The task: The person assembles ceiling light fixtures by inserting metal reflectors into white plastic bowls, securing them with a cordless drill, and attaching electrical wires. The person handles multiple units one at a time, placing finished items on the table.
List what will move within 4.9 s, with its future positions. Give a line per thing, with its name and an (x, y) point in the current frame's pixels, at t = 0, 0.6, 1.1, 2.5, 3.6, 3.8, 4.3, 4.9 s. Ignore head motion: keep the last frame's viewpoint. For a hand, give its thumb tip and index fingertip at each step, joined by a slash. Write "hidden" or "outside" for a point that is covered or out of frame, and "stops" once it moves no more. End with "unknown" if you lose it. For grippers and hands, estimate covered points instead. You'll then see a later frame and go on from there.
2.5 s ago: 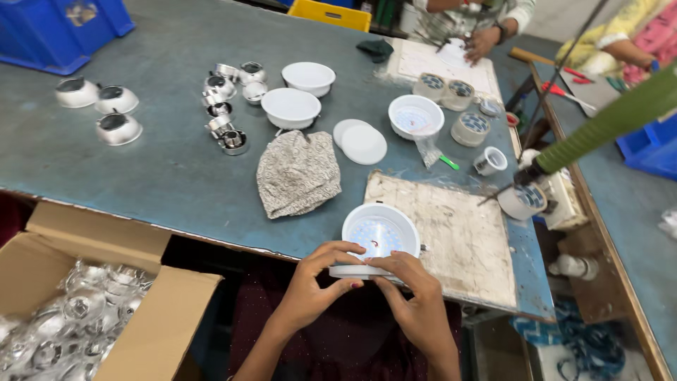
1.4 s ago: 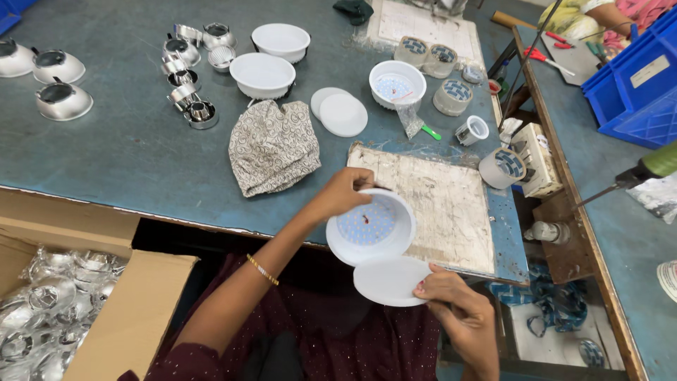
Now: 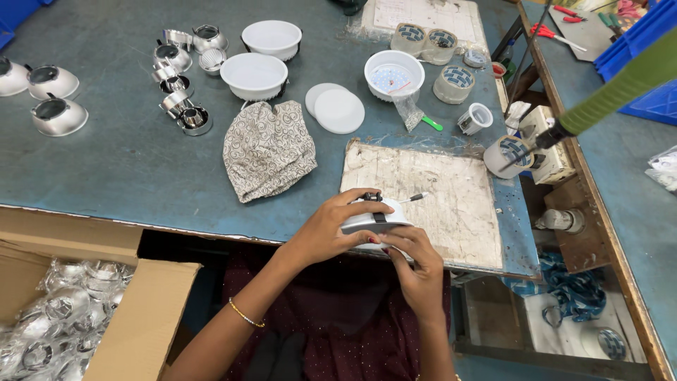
white plastic light housing with black clips: (374, 218) (364, 218) (360, 215) (320, 207) (374, 236) (371, 233) stops
white round diffuser disc: (376, 230) (365, 229) (361, 216) (316, 212) hidden hidden hidden hidden
left hand: (377, 242)/(388, 207) (375, 224)/(378, 195) (346, 188)/(348, 173) (302, 178)/(304, 154) (354, 243)/(384, 195) (353, 238)/(377, 203) (346, 237)/(364, 209) (358, 233)/(360, 185)
right hand: (388, 252)/(383, 238) (376, 226)/(384, 212) (375, 226)/(398, 205) (357, 243)/(375, 214) (399, 215)/(388, 222) (396, 205)/(391, 219) (381, 207)/(382, 221) (390, 203)/(388, 219)

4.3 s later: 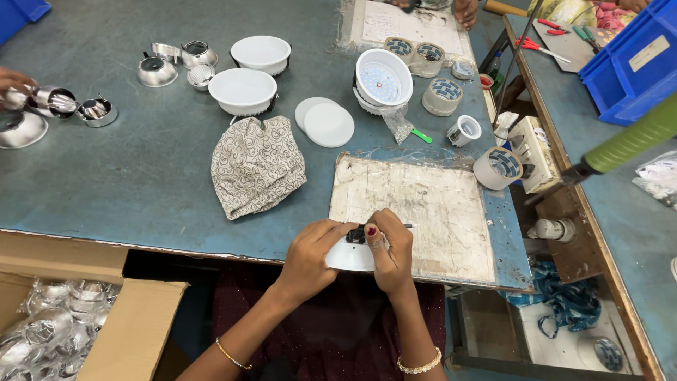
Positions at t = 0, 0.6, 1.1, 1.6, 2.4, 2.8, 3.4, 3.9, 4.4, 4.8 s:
left hand: (336, 254)/(354, 225) (349, 249)/(349, 202) (347, 249)/(348, 206) (349, 246)/(350, 210) (346, 244)/(334, 217) (339, 254)/(341, 212) (335, 254)/(335, 225) (331, 256)/(348, 229) (338, 266)/(363, 248) (340, 266)/(364, 247)
right hand: (370, 224)/(372, 237) (379, 220)/(378, 234) (376, 220)/(375, 233) (378, 218)/(376, 232) (372, 215)/(375, 231) (365, 218)/(368, 230) (362, 223)/(366, 234) (360, 214)/(363, 229) (413, 188)/(401, 192) (422, 192)/(423, 191)

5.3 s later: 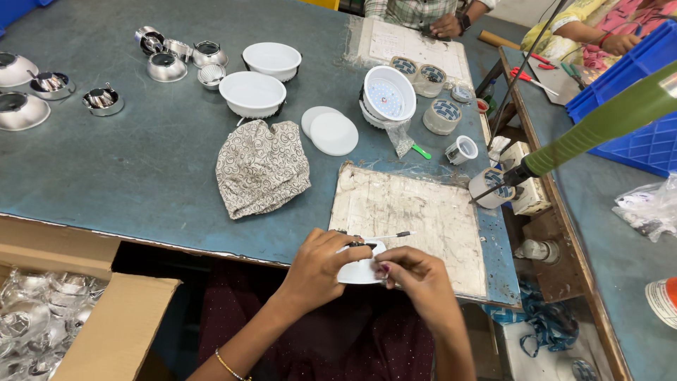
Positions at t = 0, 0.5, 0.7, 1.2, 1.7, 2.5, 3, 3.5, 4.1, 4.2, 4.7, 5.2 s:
white plastic light housing with black clips: (360, 264) (364, 264) (365, 264) (365, 262) (366, 262) (368, 258) (368, 259) (369, 259) (376, 254) (375, 253) (363, 242) (363, 243)
green electric screwdriver: (603, 123) (603, 123) (603, 123) (603, 123) (603, 123) (597, 244) (547, 276) hidden (522, 304) (542, 296) (641, 261) (644, 179)
left hand: (341, 271)/(368, 250) (356, 269)/(380, 248) (358, 268)/(381, 245) (354, 263)/(377, 242) (346, 266)/(372, 246) (350, 263)/(375, 243) (357, 262)/(375, 241) (357, 260)/(377, 240) (368, 257)/(383, 233) (364, 256)/(383, 232) (353, 247)/(360, 227) (348, 223)/(332, 192)
right hand: (386, 268)/(380, 261) (377, 269)/(378, 264) (377, 262)/(379, 263) (376, 259)/(387, 261) (535, 193)/(550, 196) outside/(582, 215) (656, 310)/(501, 246) (625, 317)/(498, 234) (600, 310)/(486, 234) (596, 305)/(476, 226) (624, 214)/(504, 184) (575, 173)/(614, 164)

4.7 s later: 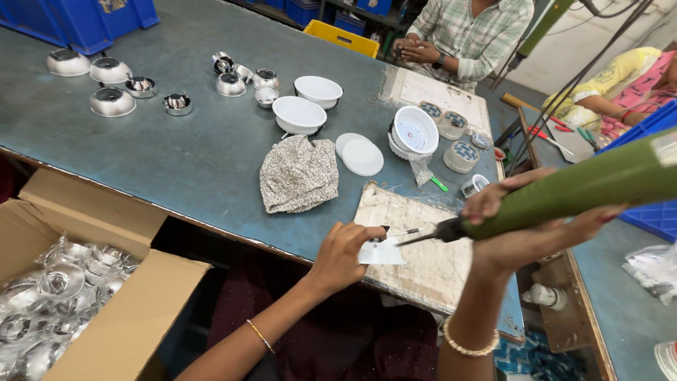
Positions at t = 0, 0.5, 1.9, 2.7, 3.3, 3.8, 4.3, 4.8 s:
white plastic light housing with black clips: (380, 250) (380, 250) (373, 258) (378, 273) (377, 273) (381, 272) (385, 271) (391, 277)
green electric screwdriver: (571, 190) (617, 196) (610, 177) stops
left hand: (369, 254)/(379, 235) (369, 230)/(358, 202) (362, 264)/(378, 220) (360, 275)/(387, 255) (356, 273)/(382, 259) (366, 274)/(389, 256) (385, 271)/(408, 253) (386, 277)/(413, 257)
right hand: (606, 230)/(511, 204) (576, 209)/(614, 208) (373, 279)/(383, 244) (395, 244)/(396, 260) (438, 237)/(438, 233) (411, 272)/(408, 270) (399, 277)/(399, 272) (408, 276)/(415, 281)

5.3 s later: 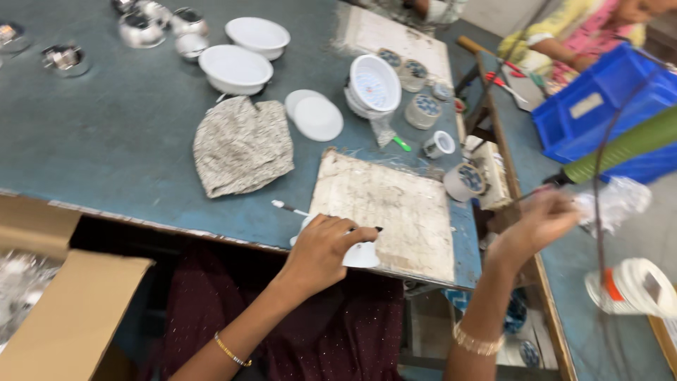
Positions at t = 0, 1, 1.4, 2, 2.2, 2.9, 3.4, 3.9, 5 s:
white plastic light housing with black clips: (354, 250) (354, 243) (356, 244) (357, 241) (357, 240) (329, 230) (273, 162) (297, 48) (310, 65)
white round diffuser disc: hidden hidden hidden hidden hidden hidden (274, 162) (298, 46) (311, 60)
green electric screwdriver: (624, 148) (560, 235) (546, 232) (529, 233) (525, 234) (607, 154) outside stops
white light housing with exposed LED board: (374, 84) (374, 84) (374, 84) (374, 84) (374, 84) (374, 84) (374, 84) (374, 84) (379, 63)
left hand: (342, 252)/(371, 235) (339, 243)/(367, 223) (344, 244)/(372, 223) (346, 243)/(372, 218) (352, 240)/(371, 217) (311, 239)/(321, 197) (240, 149)/(231, 132) (281, 29)/(237, 31) (362, 64)/(350, 59)
right hand: (547, 194)/(552, 199) (670, 303)/(564, 221) (636, 312)/(544, 217) (618, 305)/(538, 213) (616, 311)/(541, 212) (634, 173)/(545, 142) (461, 206)/(470, 204) (384, 220)/(390, 215) (382, 217)/(383, 217)

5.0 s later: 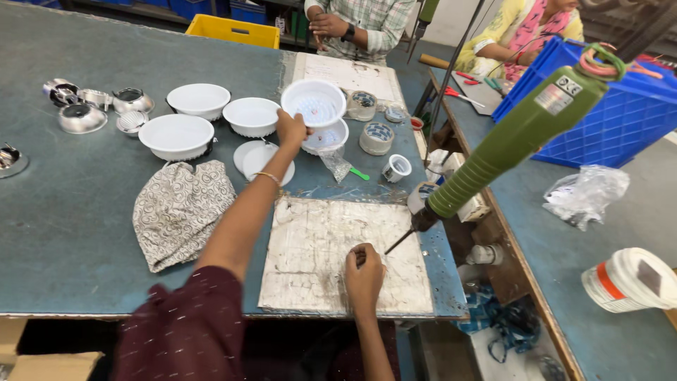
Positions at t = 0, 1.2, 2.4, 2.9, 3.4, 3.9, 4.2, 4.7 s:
white light housing with exposed LED board: (313, 104) (305, 264) stops
small clear bag of screws: (335, 164) (335, 164) (351, 205) (349, 200) (347, 196) (346, 199) (347, 189) (345, 193)
left hand: (302, 107)/(292, 104) (334, 135)/(318, 141) (357, 209)/(355, 207) (349, 193)/(350, 196) (348, 184)/(339, 184) (347, 192)/(339, 190) (352, 187)/(345, 185) (351, 192)/(346, 189)
right hand: (352, 253)/(354, 252) (360, 249)/(359, 249) (356, 203)/(347, 206) (357, 199)/(352, 201) (364, 222)/(361, 218) (353, 211)/(353, 208) (344, 190)/(343, 196) (346, 193)/(350, 197)

